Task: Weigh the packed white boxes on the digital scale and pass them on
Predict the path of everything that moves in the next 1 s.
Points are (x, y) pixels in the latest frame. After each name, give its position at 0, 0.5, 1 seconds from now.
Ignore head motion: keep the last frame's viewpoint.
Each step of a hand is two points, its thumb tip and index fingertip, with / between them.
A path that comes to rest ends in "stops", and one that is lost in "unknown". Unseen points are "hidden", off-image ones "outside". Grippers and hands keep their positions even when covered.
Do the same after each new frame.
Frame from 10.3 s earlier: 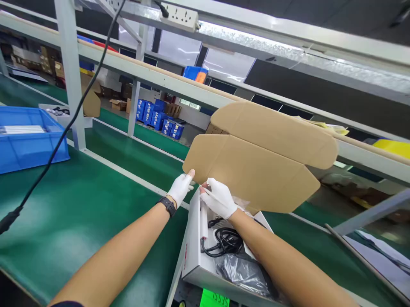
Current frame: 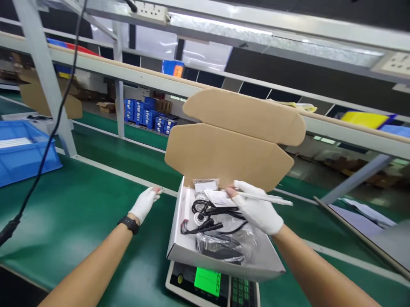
white cardboard box with brown-lined lid: (225, 203) (217, 200) (216, 199)
white pen: (261, 198) (188, 179) (187, 177)
left hand: (158, 186)/(161, 189) (176, 158)/(179, 172) (176, 158)/(178, 173)
right hand: (228, 186)/(229, 193) (184, 174)/(187, 179) (184, 173)/(187, 180)

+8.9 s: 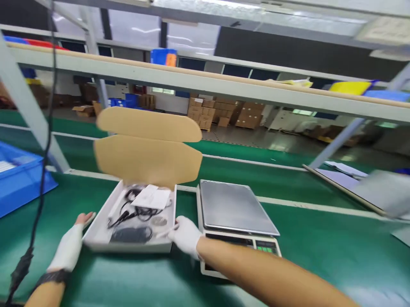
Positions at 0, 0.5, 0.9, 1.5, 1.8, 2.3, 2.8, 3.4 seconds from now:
white cardboard box with brown-lined lid: (138, 198) (185, 206) (247, 190) (249, 184) (249, 184) (249, 184) (239, 183) (238, 183)
white pen: (167, 231) (216, 259) (255, 261) (289, 263) (288, 234) (285, 166) (208, 170) (208, 170)
right hand: (169, 240)/(171, 229) (221, 250)/(219, 240) unknown

